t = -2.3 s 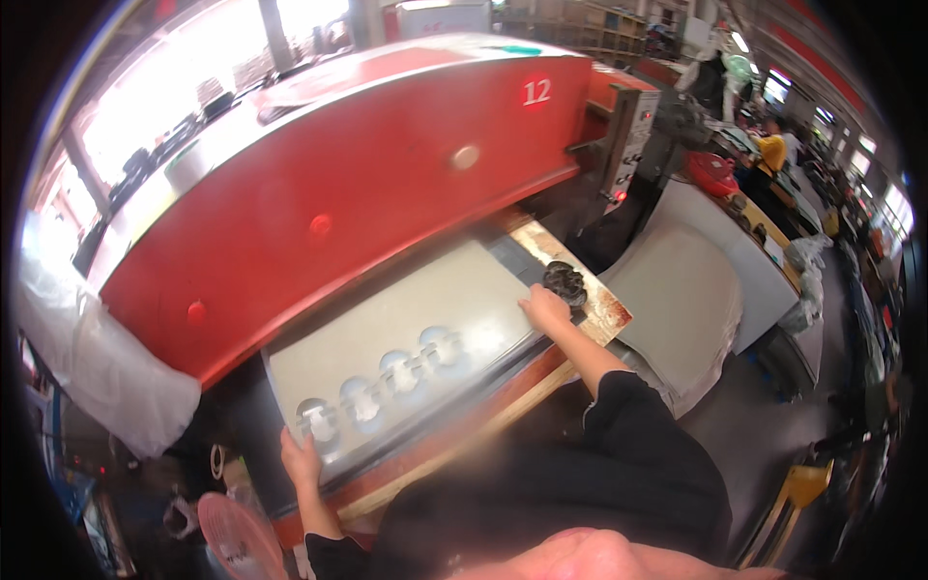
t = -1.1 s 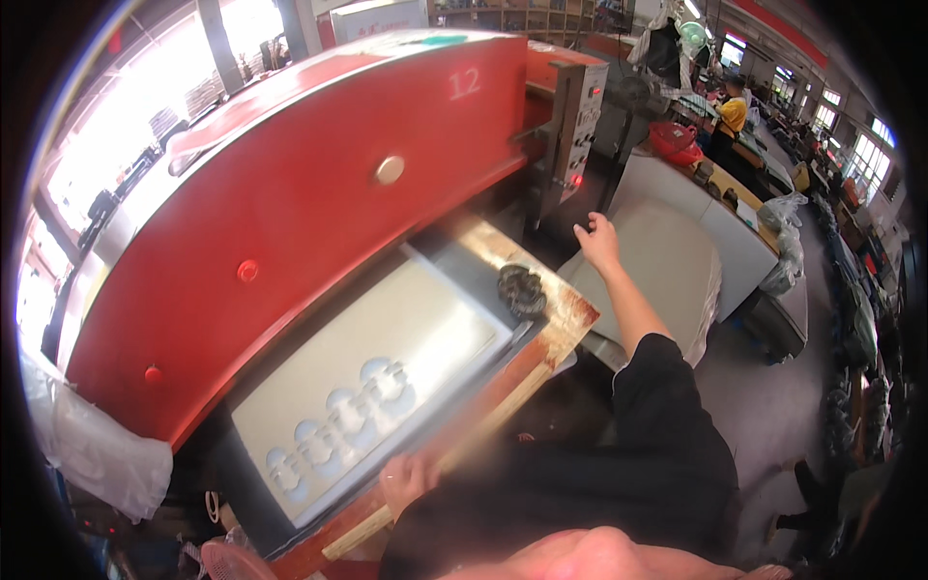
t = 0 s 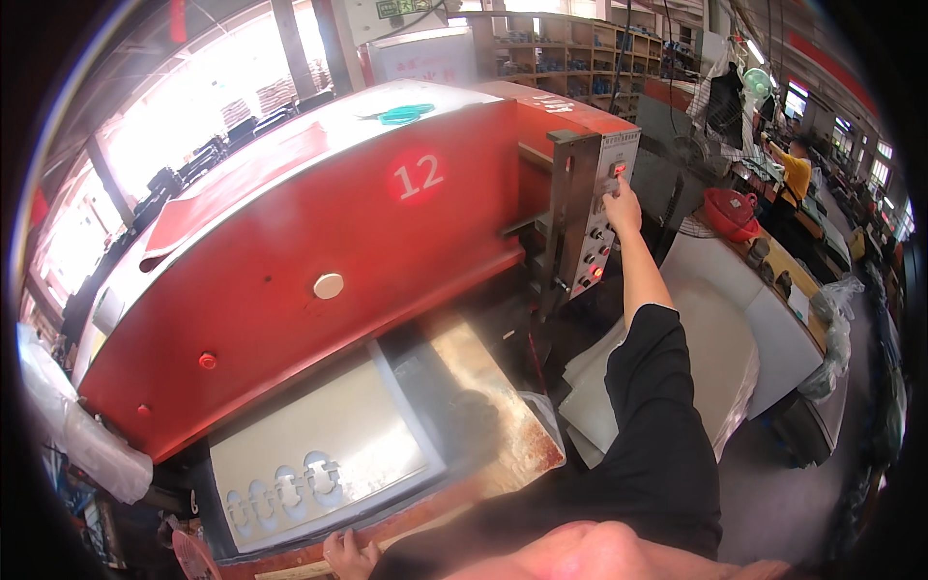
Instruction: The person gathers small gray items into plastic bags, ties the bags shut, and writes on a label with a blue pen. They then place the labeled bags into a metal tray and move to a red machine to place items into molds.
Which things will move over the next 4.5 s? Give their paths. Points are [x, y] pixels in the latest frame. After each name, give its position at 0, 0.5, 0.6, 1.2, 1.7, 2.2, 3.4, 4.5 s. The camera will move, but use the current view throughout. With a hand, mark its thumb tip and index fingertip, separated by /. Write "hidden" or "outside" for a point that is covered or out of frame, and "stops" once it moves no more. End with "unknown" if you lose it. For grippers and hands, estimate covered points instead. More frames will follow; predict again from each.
black metal cutting die: [473, 419] [473, 419] [473, 419] [448, 406] [371, 439] [378, 439] hidden [340, 419]
sliding press tray with wooden handle: [362, 449] [362, 449] [362, 449] [362, 449] [362, 449] [363, 459] [338, 404] [359, 454]
left hand: [370, 544]/[344, 532] [376, 542]/[354, 531] [378, 541]/[356, 530] [357, 533]/[338, 517] [360, 528]/[337, 503] [330, 563]/[317, 555] [299, 462]/[276, 445] [321, 483]/[304, 467]
right hand: [607, 196]/[621, 175] [526, 303]/[533, 285] [486, 367]/[499, 339] [432, 415]/[444, 372] [357, 453]/[352, 413] [419, 511]/[425, 507] [347, 304]/[361, 306] [351, 429]/[363, 395]

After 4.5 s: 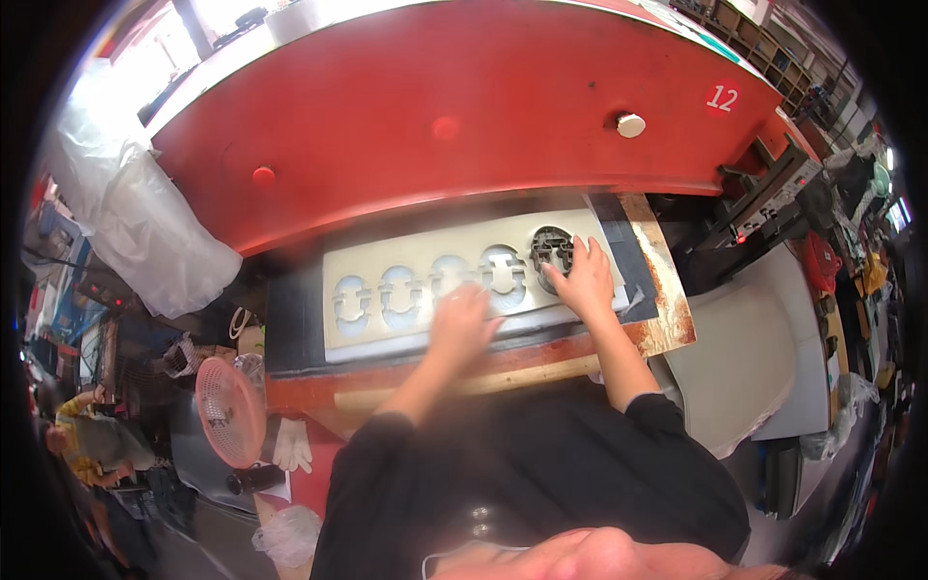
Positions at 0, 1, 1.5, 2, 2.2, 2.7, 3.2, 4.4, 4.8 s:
beige sheet with cutouts: [467, 268] [467, 268] [467, 268] [467, 268] [467, 268] [467, 268] [472, 289] [443, 283] [432, 278]
black metal cutting die: [552, 257] [603, 286] [667, 299] [621, 321] [654, 315] stops
bunch of small gray cut pieces: hidden [571, 315] [571, 315] [571, 315] [571, 315] [571, 315] hidden [559, 282] [565, 308]
left hand: [496, 321]/[484, 297] [543, 349]/[536, 303] [541, 350]/[533, 303] [580, 313]/[565, 295] [550, 302]/[537, 282] [560, 308]/[552, 285] [588, 357]/[578, 303] [504, 250]/[523, 264] [488, 246]/[508, 258]
right hand: [550, 272]/[577, 242] [605, 275]/[595, 258] [671, 280]/[656, 276] [621, 314]/[620, 277] [646, 311]/[651, 275] [615, 330]/[630, 303] [605, 310]/[603, 313] [546, 294]/[559, 258] [560, 291]/[554, 294]

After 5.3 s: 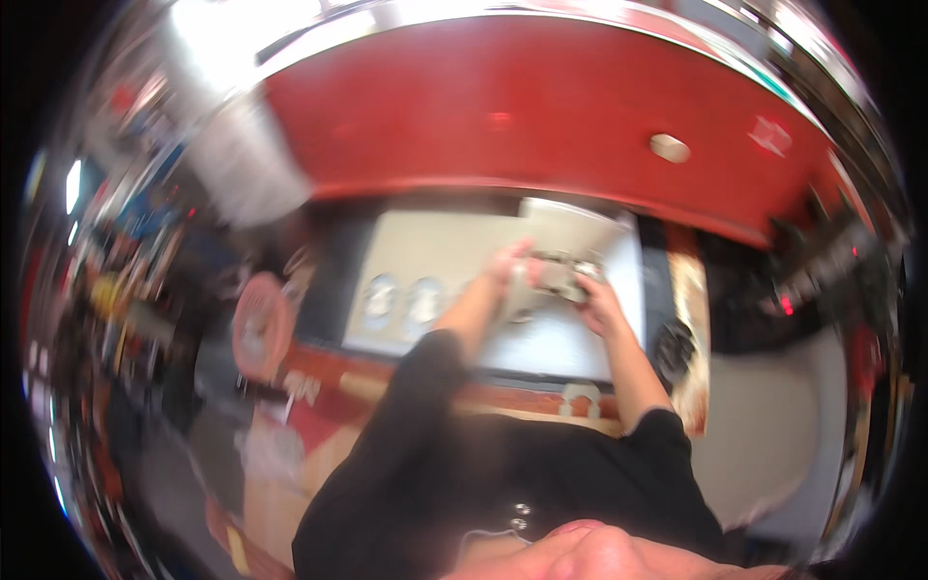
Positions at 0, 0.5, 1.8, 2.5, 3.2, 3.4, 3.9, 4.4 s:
beige sheet with cutouts: [471, 264] [465, 262] [480, 280] [487, 275] [488, 263] stops
small gray U-shaped cut piece: [580, 397] [580, 397] [580, 397] [582, 385] [385, 362] [338, 344] [333, 329] [333, 329]
bunch of small gray cut pieces: [568, 281] [592, 279] [637, 355] [599, 387] [417, 339] [368, 322] [365, 294] [371, 288]
dark drinking flask: [262, 391] [262, 391] [262, 391] [262, 391] [262, 391] [262, 391] [260, 387] [287, 380]
left hand: [526, 235]/[530, 266] [560, 237]/[592, 250] [516, 232]/[557, 255] [570, 281]/[562, 264] [402, 371]/[401, 353] [353, 348]/[351, 340] [257, 379]/[232, 394] [279, 378]/[256, 389]
right hand: [577, 277]/[575, 263] [600, 275]/[604, 263] [628, 351]/[627, 347] [588, 392]/[599, 383] [402, 361]/[405, 334] [355, 340]/[359, 314] [375, 308]/[351, 264] [375, 282]/[360, 246]

